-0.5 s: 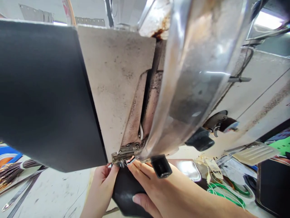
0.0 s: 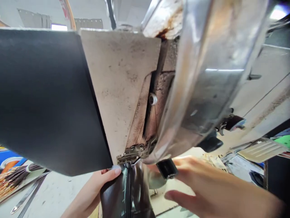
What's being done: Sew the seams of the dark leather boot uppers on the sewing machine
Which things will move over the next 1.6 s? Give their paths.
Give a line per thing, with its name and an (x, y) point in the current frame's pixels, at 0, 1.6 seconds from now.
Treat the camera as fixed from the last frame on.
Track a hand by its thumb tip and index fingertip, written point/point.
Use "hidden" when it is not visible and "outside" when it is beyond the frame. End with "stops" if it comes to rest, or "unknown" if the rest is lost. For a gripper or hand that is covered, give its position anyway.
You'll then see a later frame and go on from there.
left hand: (123, 170)/(126, 176) (107, 181)/(107, 182)

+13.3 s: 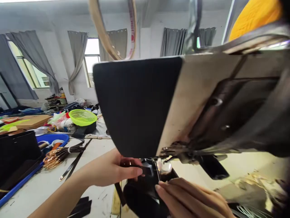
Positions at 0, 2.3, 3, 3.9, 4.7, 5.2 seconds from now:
dark leather boot upper: (144, 193) hidden (164, 195) (167, 199) (168, 199) (166, 193)

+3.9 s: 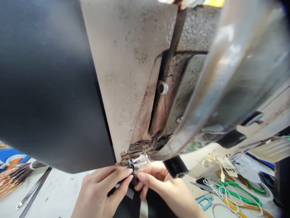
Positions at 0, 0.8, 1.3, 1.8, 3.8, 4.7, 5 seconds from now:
dark leather boot upper: (138, 201) (139, 200) (138, 194) (141, 192) (125, 198) (136, 207) (136, 207)
right hand: (136, 178)/(137, 183) (143, 169)/(131, 171) (147, 174)/(136, 179) (162, 156)/(160, 161) (133, 212)/(129, 203) (138, 178)/(138, 189) (139, 177)/(137, 187)

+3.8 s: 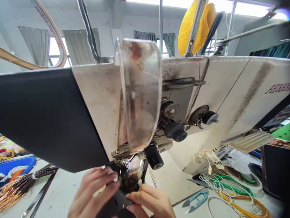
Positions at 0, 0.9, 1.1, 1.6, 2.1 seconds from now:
dark leather boot upper: (122, 195) (130, 200) (131, 200) (126, 204) (124, 203)
left hand: (108, 195)/(113, 180) (120, 190)/(124, 208) (123, 194)/(131, 197) (122, 186)/(126, 182) (123, 187)/(128, 185)
right hand: (130, 207)/(127, 200) (132, 175)/(133, 185) (132, 174)/(132, 183) (132, 185)/(130, 186) (131, 184)/(132, 179)

